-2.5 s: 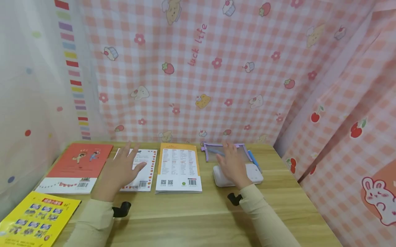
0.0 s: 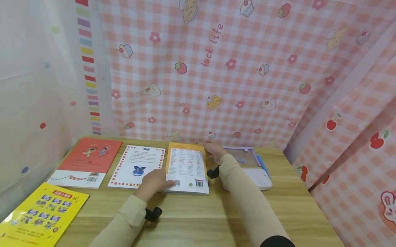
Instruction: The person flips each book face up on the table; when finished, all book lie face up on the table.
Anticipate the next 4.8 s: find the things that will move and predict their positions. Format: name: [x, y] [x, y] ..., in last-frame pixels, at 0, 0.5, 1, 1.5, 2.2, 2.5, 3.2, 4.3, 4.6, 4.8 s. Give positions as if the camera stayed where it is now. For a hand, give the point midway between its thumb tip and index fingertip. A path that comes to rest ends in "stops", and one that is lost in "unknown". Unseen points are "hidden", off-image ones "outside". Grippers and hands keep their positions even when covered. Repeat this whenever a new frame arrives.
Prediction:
orange and white book with illustrated cover: [186, 167] [186, 166] [187, 167] [188, 167] [189, 166] [188, 165] [186, 162] [184, 157] stops
left hand: [170, 180] [170, 178] [170, 176] [170, 177] [170, 178] [171, 181] [168, 180] [163, 172] [161, 169] [161, 167]
right hand: [202, 142] [198, 141] [199, 141] [202, 140] [203, 139] [203, 138] [203, 136] [205, 133] stops

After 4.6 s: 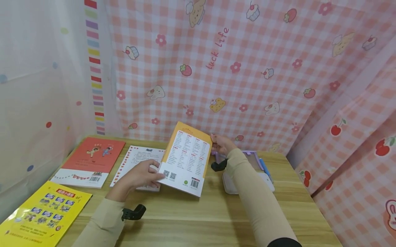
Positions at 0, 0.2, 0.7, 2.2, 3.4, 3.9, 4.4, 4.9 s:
orange and white book with illustrated cover: [186, 158] [185, 157] [184, 155] [184, 151] [186, 151] stops
left hand: [164, 170] [163, 168] [162, 162] [161, 156] [168, 156] [170, 158] [173, 158] [169, 155]

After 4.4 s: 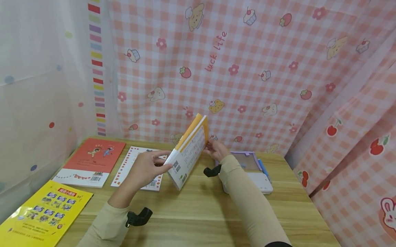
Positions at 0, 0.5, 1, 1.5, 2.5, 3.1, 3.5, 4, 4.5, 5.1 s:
orange and white book with illustrated cover: [188, 151] [186, 150] [183, 145] [187, 141] [189, 137] [188, 137] [189, 137] [194, 140] [192, 146] [189, 148]
left hand: [173, 158] [169, 154] [164, 146] [166, 146] [177, 161] [174, 162] [173, 164] [171, 166] [171, 162] [167, 163]
right hand: [205, 139] [205, 138] [204, 138] [207, 138] [210, 135] [206, 132] [205, 129] [206, 124] [207, 123] [209, 123]

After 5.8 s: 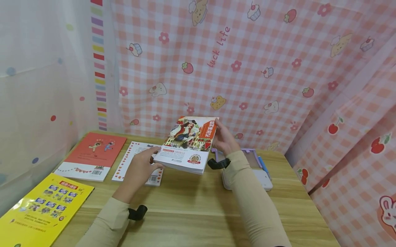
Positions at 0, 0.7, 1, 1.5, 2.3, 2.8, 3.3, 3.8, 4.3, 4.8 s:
orange and white book with illustrated cover: [188, 143] [188, 142] [188, 142] [189, 144] [190, 148] [190, 151] [191, 156] [190, 158] stops
left hand: [164, 156] [163, 155] [164, 155] [165, 156] [166, 160] [167, 163] [168, 168] [168, 170] stops
right hand: [210, 119] [211, 120] [211, 121] [211, 122] [212, 126] [211, 128] [209, 134] [209, 136] [209, 138] [208, 140]

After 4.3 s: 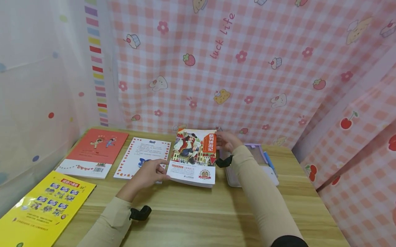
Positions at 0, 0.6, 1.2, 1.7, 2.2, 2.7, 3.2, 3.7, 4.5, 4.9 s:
left hand: [171, 168] [170, 169] [171, 173] [172, 176] [172, 176] [170, 174] [132, 163] [128, 173] [124, 173] [125, 174]
right hand: [212, 134] [211, 135] [211, 138] [210, 139] stops

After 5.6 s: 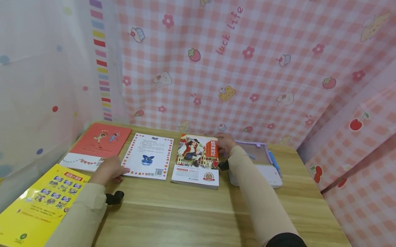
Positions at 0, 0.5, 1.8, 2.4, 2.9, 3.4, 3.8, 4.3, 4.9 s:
left hand: [127, 170] [128, 170] [128, 169] [127, 169] [127, 169] [123, 166] [121, 163] [122, 162] [121, 158]
right hand: [213, 139] [213, 137] [173, 139] [171, 135] [170, 138] [169, 137] [170, 136] stops

